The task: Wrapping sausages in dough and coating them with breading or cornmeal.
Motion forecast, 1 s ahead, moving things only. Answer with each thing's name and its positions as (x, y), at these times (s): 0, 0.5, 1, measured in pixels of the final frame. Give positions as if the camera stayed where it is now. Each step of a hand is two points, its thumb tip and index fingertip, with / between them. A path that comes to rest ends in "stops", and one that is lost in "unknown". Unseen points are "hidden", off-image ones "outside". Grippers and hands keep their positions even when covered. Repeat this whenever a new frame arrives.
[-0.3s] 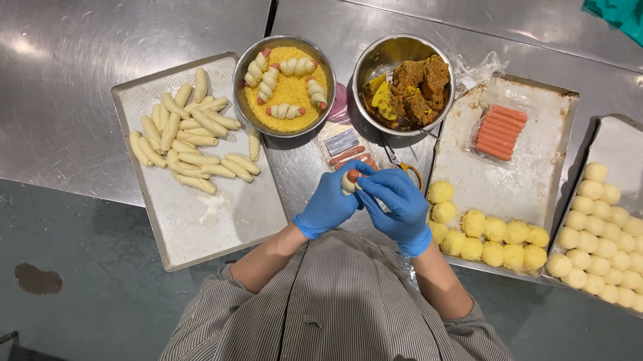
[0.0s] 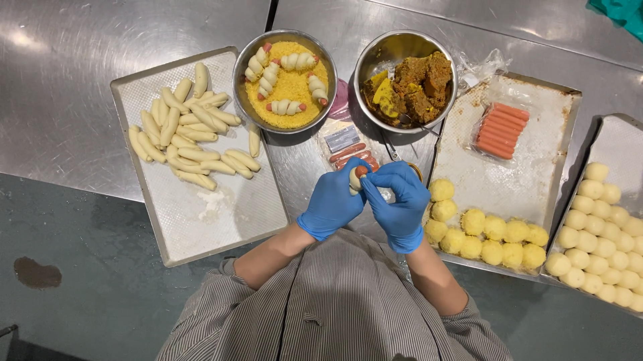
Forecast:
right hand: (363, 179)/(370, 177) (363, 189)/(366, 180) (356, 191)/(362, 184)

